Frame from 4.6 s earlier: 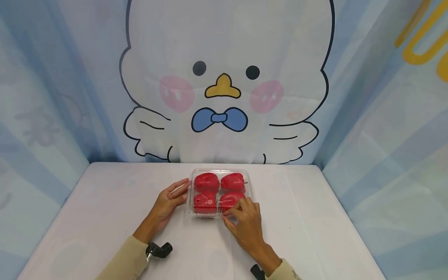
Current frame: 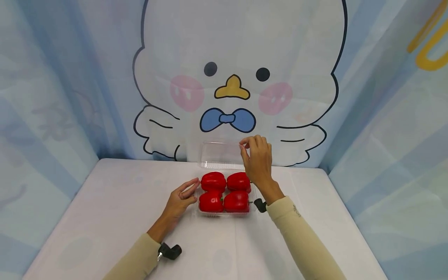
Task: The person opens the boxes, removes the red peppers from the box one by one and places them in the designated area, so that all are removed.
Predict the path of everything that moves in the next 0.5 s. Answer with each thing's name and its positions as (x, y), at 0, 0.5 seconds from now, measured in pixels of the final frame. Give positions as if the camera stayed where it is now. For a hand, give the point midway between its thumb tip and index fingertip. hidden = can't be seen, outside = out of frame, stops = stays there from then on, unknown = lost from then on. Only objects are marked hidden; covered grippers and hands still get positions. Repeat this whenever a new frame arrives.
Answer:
right hand: (243, 144) (241, 135)

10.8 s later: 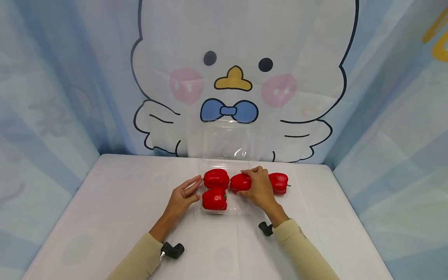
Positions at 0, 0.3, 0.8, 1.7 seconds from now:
red bell pepper: (242, 184) (242, 184) (242, 184) (249, 177)
right hand: (241, 181) (241, 182) (242, 181) (250, 176)

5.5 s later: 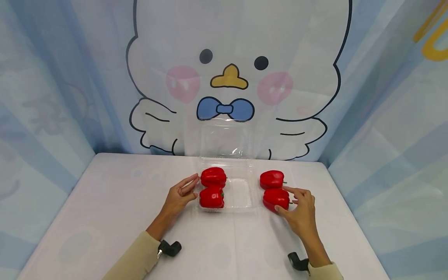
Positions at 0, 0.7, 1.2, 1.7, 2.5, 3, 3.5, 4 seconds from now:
right hand: (281, 195) (260, 191) (237, 194) (220, 195) (211, 193) (210, 192) (213, 191) (217, 189)

